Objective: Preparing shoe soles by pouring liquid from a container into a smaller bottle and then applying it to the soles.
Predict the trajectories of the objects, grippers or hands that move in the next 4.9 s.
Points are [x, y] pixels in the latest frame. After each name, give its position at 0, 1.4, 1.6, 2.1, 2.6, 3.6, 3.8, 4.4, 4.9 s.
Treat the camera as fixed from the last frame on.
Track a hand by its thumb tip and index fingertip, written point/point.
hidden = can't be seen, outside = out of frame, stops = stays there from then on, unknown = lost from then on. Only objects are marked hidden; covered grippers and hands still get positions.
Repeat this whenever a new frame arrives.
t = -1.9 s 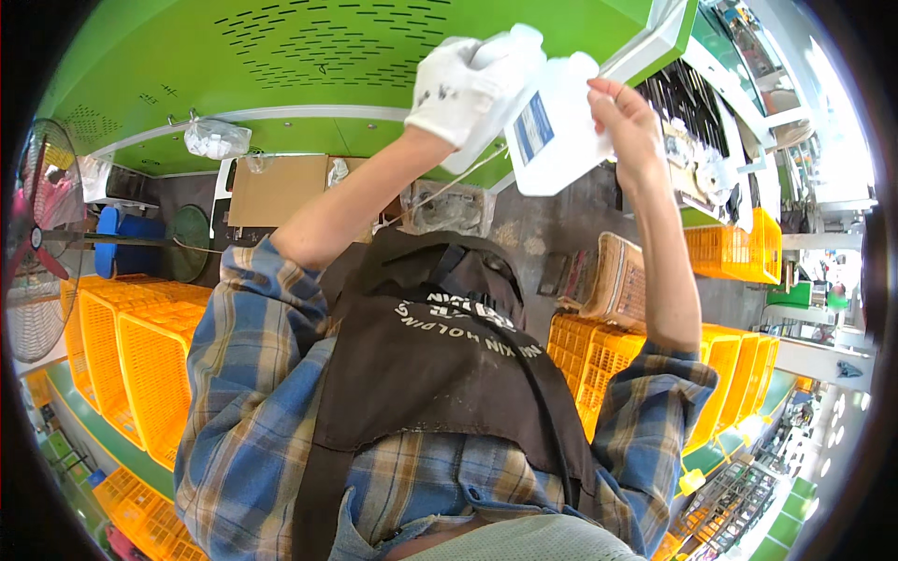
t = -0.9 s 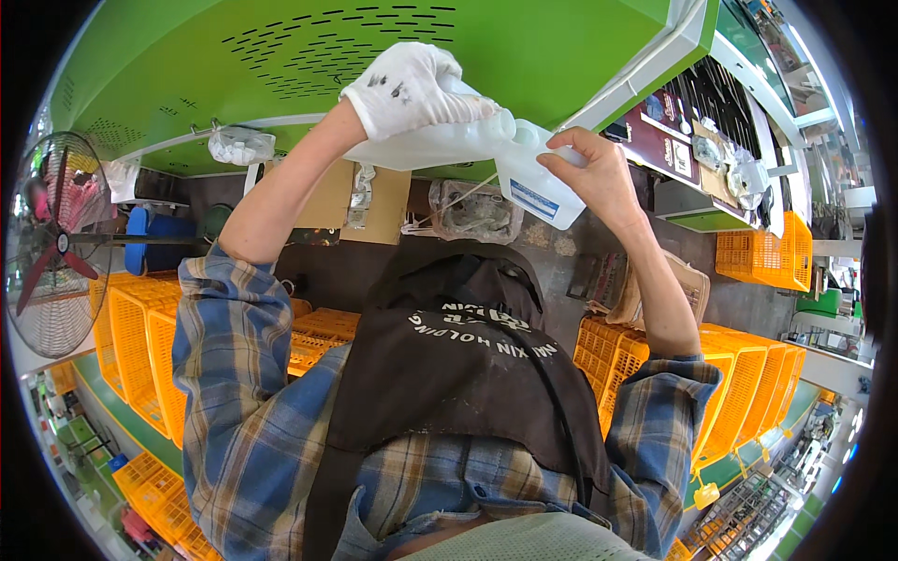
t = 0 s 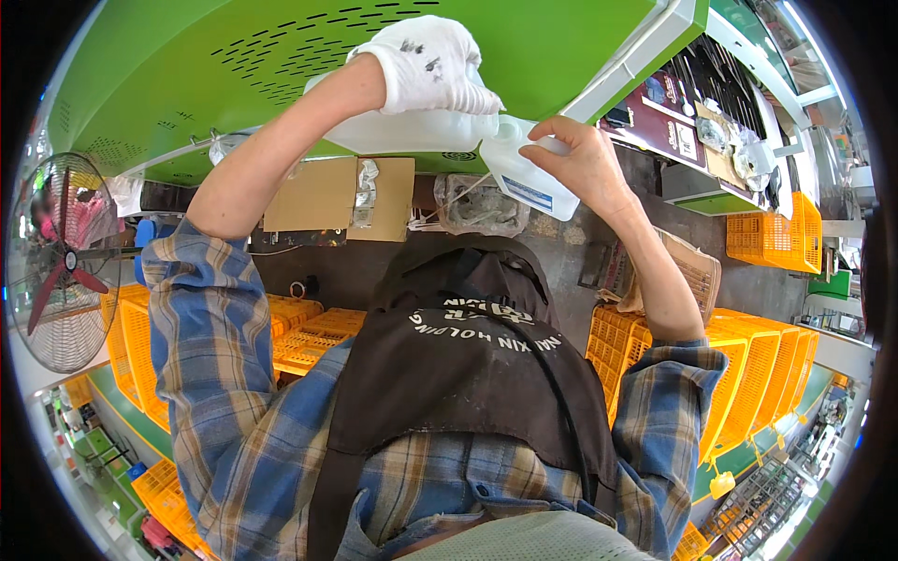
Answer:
large translucent plastic jug: [404, 123] [389, 116] [401, 121] [467, 114] [514, 105] [530, 150] [542, 150] [540, 149] [559, 121]
smaller plastic bottle with blue label: [529, 171] [524, 167] [529, 166] [563, 121] [578, 104] [608, 132] [622, 135] [624, 135] [637, 132]
left hand: [495, 110]/[445, 78] [489, 109]/[441, 83] [486, 100]/[443, 80] [501, 51]/[479, 59] [556, 45]/[550, 58] [614, 35]/[615, 56] [631, 38]/[628, 55] [639, 31]/[630, 46] [674, 3]/[668, 12]
right hand: [530, 154]/[539, 141] [520, 146]/[531, 134] [528, 143]/[536, 129] [586, 89]/[581, 76] [596, 66]/[599, 50] [652, 60]/[649, 46] [673, 61]/[668, 47] [681, 52]/[675, 39] [719, 25]/[704, 25]

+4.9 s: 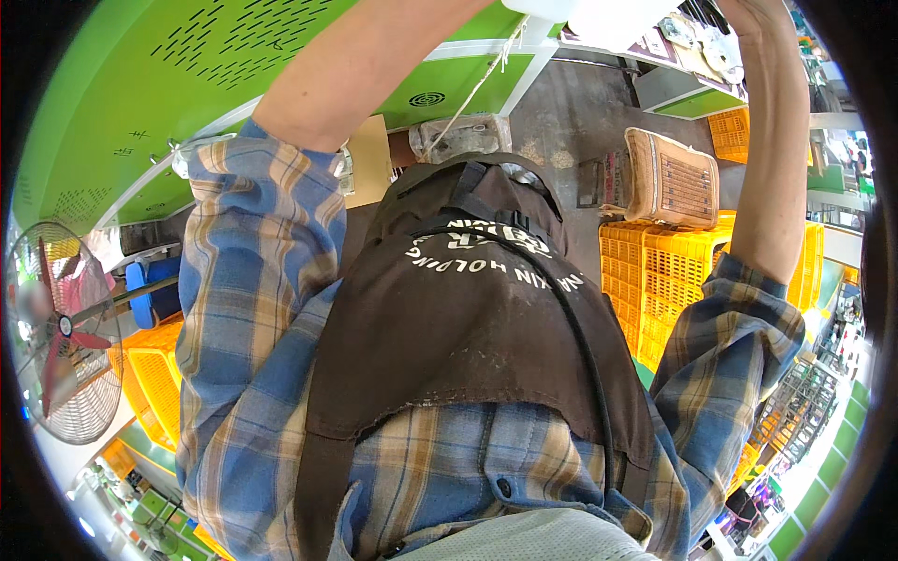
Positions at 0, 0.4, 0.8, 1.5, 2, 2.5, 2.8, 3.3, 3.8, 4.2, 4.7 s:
large translucent plastic jug: [540, 8] outside outside outside [584, 22] [581, 39] [578, 34] [571, 38] [589, 38] [606, 47] [619, 47]
smaller plastic bottle with blue label: [617, 17] [627, 14] [639, 11] [667, 32] [580, 10] [573, 10] stops
white screw cap: hidden hidden hidden hidden hidden hidden hidden [617, 54] [638, 16] [630, 33] [642, 35]

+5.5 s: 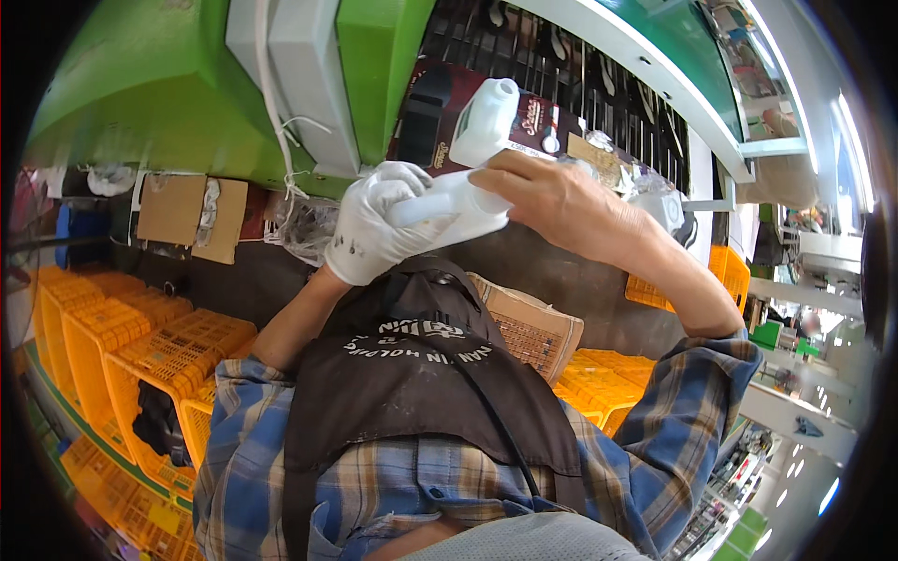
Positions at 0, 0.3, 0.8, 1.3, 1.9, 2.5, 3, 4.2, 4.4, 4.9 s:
large translucent plastic jug: [456, 210] [458, 207] [463, 208] [457, 218] [429, 194] [422, 173] [486, 116] [522, 122] stops
smaller plastic bottle with blue label: [484, 123] [484, 123] [484, 123] [484, 123] [484, 123] [489, 121] [530, 171] [550, 209] [531, 215] [477, 145]
white screw cap: [490, 191] [498, 190] [497, 193] [489, 203] [459, 171] [445, 135] [502, 75] [540, 93] stops
left hand: [452, 221]/[421, 209] [452, 220]/[425, 213] [453, 226]/[425, 211] [446, 231]/[420, 220] [444, 208]/[426, 217] [431, 182]/[407, 184] [501, 107]/[496, 111] [547, 143]/[530, 134] [523, 153]/[509, 132] [493, 178]/[478, 147]
right hand: [489, 228]/[491, 170] [514, 217]/[536, 183] [505, 212]/[484, 160] [502, 241]/[475, 194] [448, 178]/[480, 184] [507, 111]/[517, 89] [552, 162]/[564, 138] [575, 203]/[596, 182] [548, 211]/[568, 186] [480, 156]/[502, 133]

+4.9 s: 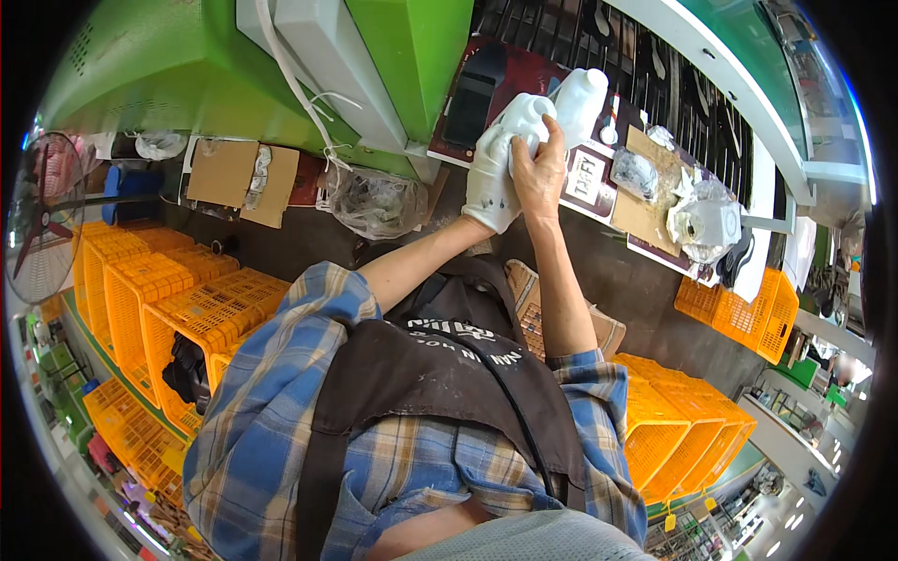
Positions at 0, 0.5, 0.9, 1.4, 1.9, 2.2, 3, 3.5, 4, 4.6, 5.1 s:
smaller plastic bottle with blue label: [522, 129] [514, 124] [505, 140] [419, 208] [264, 260] [228, 292] [240, 317] [227, 306] [200, 280] [185, 254] [248, 249]
white screw cap: [609, 136] [609, 136] [570, 144] [471, 170] [264, 234] [217, 282] hidden hidden hidden hidden [237, 245]
left hand: [534, 166]/[519, 131] [527, 144]/[497, 118] [509, 160]/[489, 132] [418, 229]/[404, 186] [269, 274]/[265, 261] [236, 305]/[229, 292] [240, 322]/[232, 314] [223, 312]/[222, 310] [196, 284]/[196, 284] [191, 251]/[184, 256] [249, 252]/[255, 264]
right hand: [520, 142]/[546, 119] [607, 137]/[617, 122] [605, 141]/[609, 125] [490, 171]/[494, 152] [293, 241]/[280, 200] [252, 268]/[226, 258] [238, 304]/[220, 286] [208, 307]/[192, 287] [195, 267]/[185, 256] [187, 236]/[182, 236] [221, 245]/[218, 242]

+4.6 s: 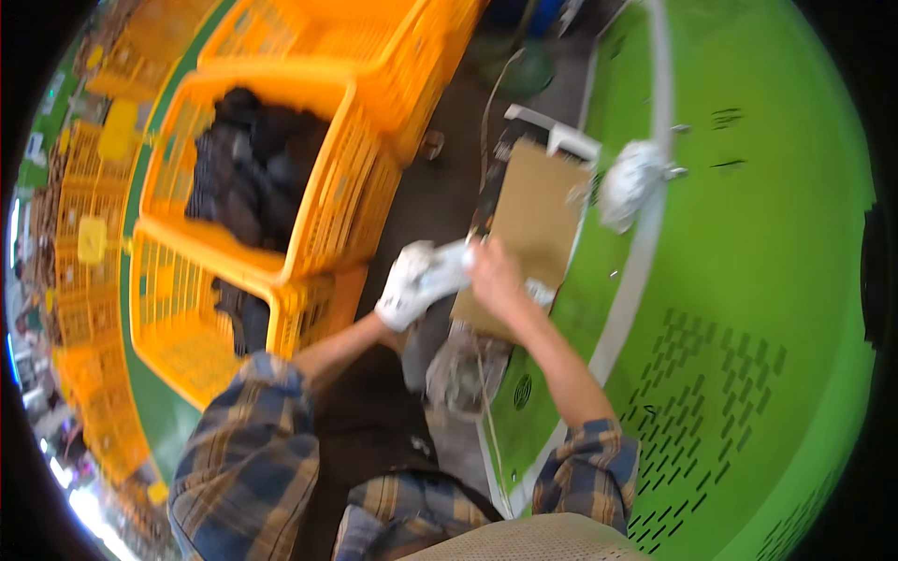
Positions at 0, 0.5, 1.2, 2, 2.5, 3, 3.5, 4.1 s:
smaller plastic bottle with blue label: [446, 269] [431, 243] [402, 226] [399, 228] [399, 228] [399, 228] [399, 228] hidden
left hand: [449, 289]/[442, 268] [428, 251]/[411, 248] [396, 240]/[387, 239] [392, 371]/[390, 362] [425, 453]/[427, 442] outside outside outside/[539, 556]
right hand: [474, 268]/[476, 254] [446, 260]/[450, 247] [445, 338]/[444, 333] [436, 503]/[450, 495] [365, 526]/[370, 523] [400, 555]/[402, 551] outside outside

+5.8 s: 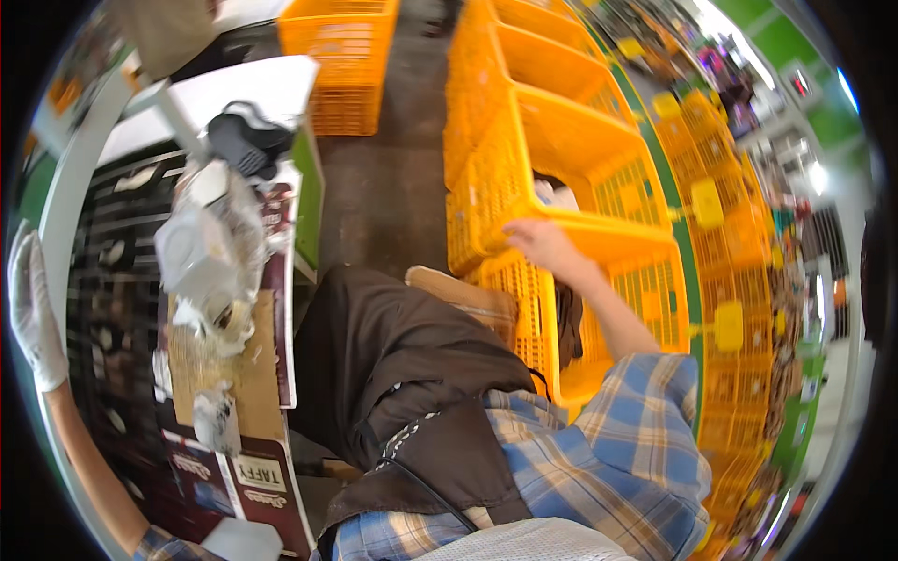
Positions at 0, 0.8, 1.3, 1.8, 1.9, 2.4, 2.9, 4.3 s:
stack of black shoe soles: hidden [534, 318] [537, 327] [642, 276] [639, 236] [268, 457] [233, 475] [210, 495]
right hand: [513, 241]/[508, 231] [543, 323]/[558, 311] [521, 325]/[545, 313] [637, 267]/[633, 250] [628, 229]/[622, 198] [255, 393]/[211, 436] [225, 476]/[252, 481] [220, 292]/[207, 288]

